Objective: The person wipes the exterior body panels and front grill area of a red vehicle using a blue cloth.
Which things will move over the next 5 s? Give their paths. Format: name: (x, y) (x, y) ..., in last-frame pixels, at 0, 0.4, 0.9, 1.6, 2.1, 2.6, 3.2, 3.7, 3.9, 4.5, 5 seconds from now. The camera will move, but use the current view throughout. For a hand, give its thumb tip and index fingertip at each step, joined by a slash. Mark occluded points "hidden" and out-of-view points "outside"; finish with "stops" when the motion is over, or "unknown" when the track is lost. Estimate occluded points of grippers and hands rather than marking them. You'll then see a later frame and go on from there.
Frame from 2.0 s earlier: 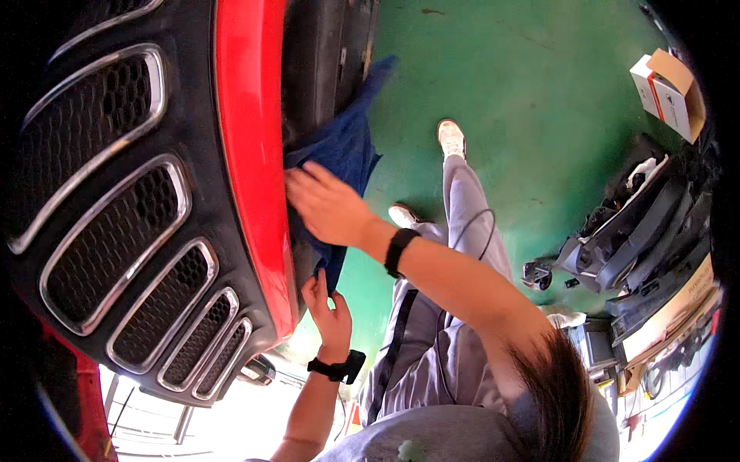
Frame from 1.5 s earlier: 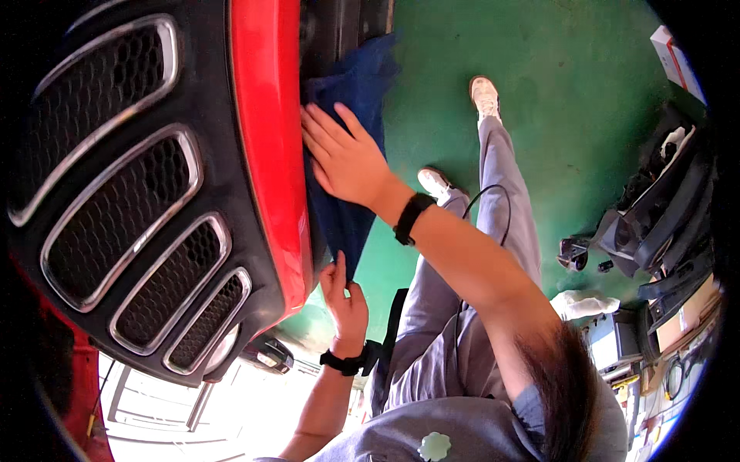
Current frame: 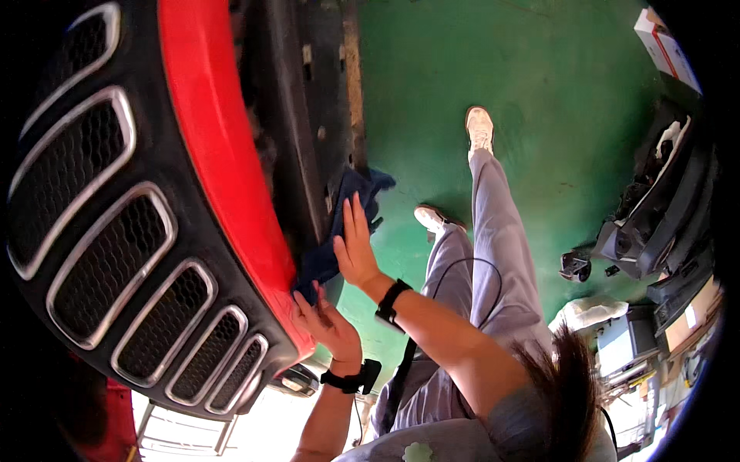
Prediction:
blue cloth: (340, 225) (339, 229) (325, 130) (319, 30) (338, 14) outside outside hidden hidden hidden hidden
left hand: (323, 301)/(293, 288) (321, 256)/(290, 245) (321, 155)/(288, 125) (308, 91)/(263, 31) (302, 13)/outside outside unknown
right hand: (335, 231)/(348, 197) (339, 196)/(349, 192) (335, 112)/(349, 93) outside (383, 8)/(392, 10) (340, 10)/(346, 31) outside unknown

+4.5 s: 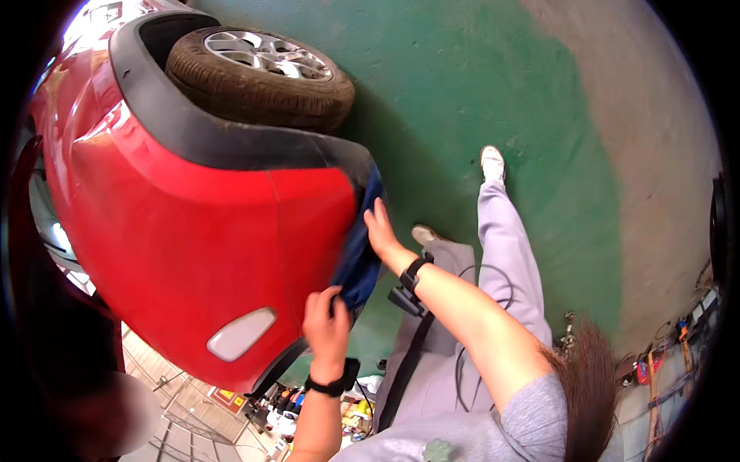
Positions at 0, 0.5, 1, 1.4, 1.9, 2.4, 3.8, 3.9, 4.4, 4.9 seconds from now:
blue cloth: (360, 252) (355, 254) (385, 263) (378, 252) (378, 242) (377, 224) (294, 192) (240, 197) (293, 208) (177, 119)
left hand: (335, 299)/(336, 291) (336, 296)/(336, 286) (391, 309)/(392, 301) (379, 289)/(383, 281) (376, 295)/(379, 288) (376, 271)/(380, 263) (317, 298)/(316, 284) (275, 300)/(269, 289) (255, 301)/(245, 287) (173, 242)/(142, 231)
right hand: (366, 208)/(376, 197) (360, 223)/(373, 219) (382, 245)/(389, 241) (390, 221)/(391, 222) (372, 219)/(381, 203) (375, 195)/(379, 186) (259, 157)/(260, 133) (209, 170)/(205, 135) (309, 145)/(289, 155) (232, 33)/(226, 38)

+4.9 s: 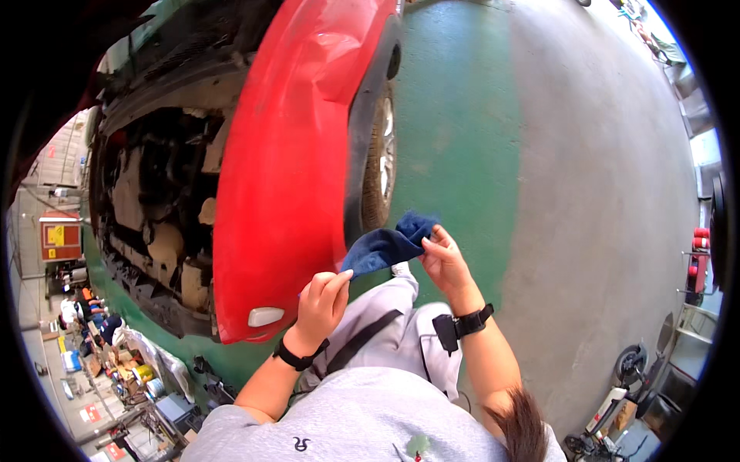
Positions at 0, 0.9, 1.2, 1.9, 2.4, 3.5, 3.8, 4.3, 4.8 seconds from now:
blue cloth: (387, 245) (361, 231) (275, 210) (310, 194) (309, 128) (303, 56) (308, 54) (336, 69) (268, 156)
left hand: (344, 287)/(349, 278) (306, 277)/(301, 276) (271, 255)/(243, 260) (313, 214)/(284, 213) (323, 151)/(298, 150) (306, 70)/(268, 66) (337, 75)/(302, 71) (358, 94)/(329, 93) (268, 169)/(231, 186)
right hand: (427, 237)/(421, 224) (407, 186)/(402, 184) (285, 209)/(254, 178) (319, 175)/(290, 163) (323, 107)/(299, 92) (339, 52)/(328, 47) (341, 50)/(326, 43) (357, 64)/(340, 58) (303, 118)/(271, 117)

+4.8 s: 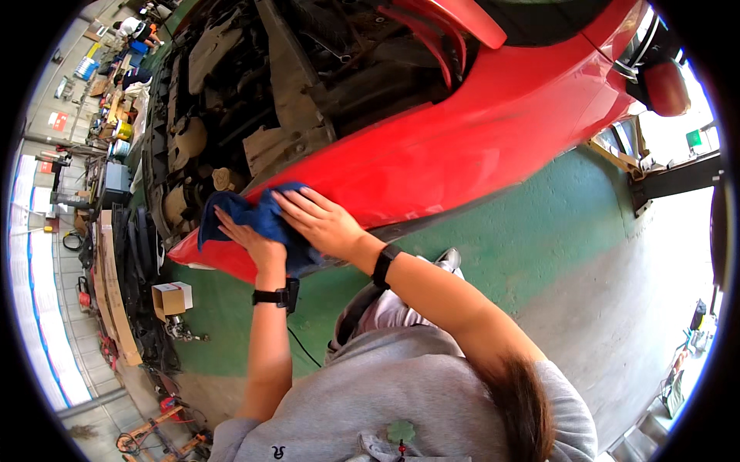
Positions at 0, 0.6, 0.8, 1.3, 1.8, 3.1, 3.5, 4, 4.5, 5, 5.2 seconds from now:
blue cloth: (264, 222) (316, 206) (341, 192) (383, 177) (443, 165) (458, 148) (457, 145) (476, 116) (473, 124) (480, 120) (460, 131)
left hand: (265, 216)/(234, 204) (314, 225)/(300, 204) (340, 212)/(327, 190) (378, 203)/(368, 179) (421, 192)/(409, 163) (459, 166)/(443, 141) (461, 164)/(446, 135) (471, 144)/(451, 113) (430, 161)/(403, 135) (451, 163)/(433, 134) (448, 176)/(429, 153)
right hand: (304, 227)/(284, 206) (356, 211)/(358, 191) (367, 209)/(370, 187) (395, 198)/(401, 167) (465, 159)/(477, 139) (480, 161)/(481, 135) (480, 155)/(483, 135) (506, 116)/(510, 94) (491, 112)/(501, 89) (493, 99)/(514, 75) (487, 128)/(493, 102)

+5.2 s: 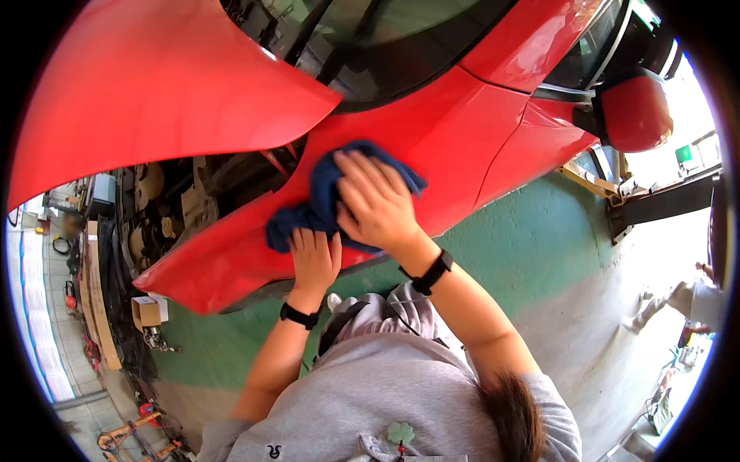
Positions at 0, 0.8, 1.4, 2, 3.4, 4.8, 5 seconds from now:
blue cloth: (335, 199) (345, 191) (418, 182) (334, 231) (267, 262) (244, 278) (245, 281)
left hand: (337, 237)/(316, 216) (341, 209)/(317, 183) (404, 213)/(395, 184) (312, 252)/(287, 239) (244, 254)/(235, 248) (229, 275)/(210, 260) (230, 276)/(210, 259)
right hand: (349, 200)/(350, 174) (364, 197)/(370, 170) (435, 169)/(455, 139) (344, 238)/(344, 211) (283, 231)/(266, 226) (273, 282)/(261, 273) (274, 268)/(264, 263)

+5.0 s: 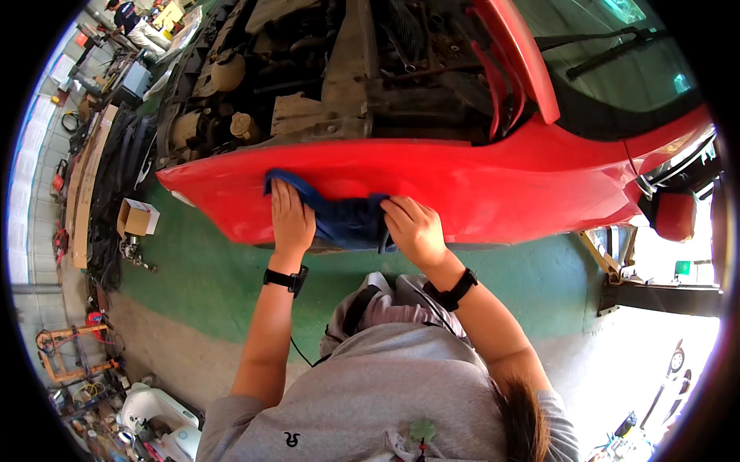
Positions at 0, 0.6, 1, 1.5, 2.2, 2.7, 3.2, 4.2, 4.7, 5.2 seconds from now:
blue cloth: (335, 216) (333, 211) (346, 217) (347, 194) (325, 195) (434, 212) (490, 211) (500, 209) (497, 200) (517, 181)
left hand: (305, 205)/(288, 178) (308, 192)/(289, 158) (312, 197)/(289, 171) (312, 201)/(282, 181) (314, 202)/(293, 177) (406, 216)/(397, 183) (468, 224)/(473, 194) (482, 217)/(491, 186) (482, 207)/(488, 176) (500, 180)/(502, 136)
right hand: (390, 214)/(386, 205) (393, 220)/(390, 209) (411, 223)/(411, 213) (359, 196)/(348, 175) (333, 210)/(319, 181) (455, 214)/(470, 183) (496, 224)/(506, 193) (507, 225)/(515, 192) (507, 213)/(515, 180) (527, 189)/(538, 155)

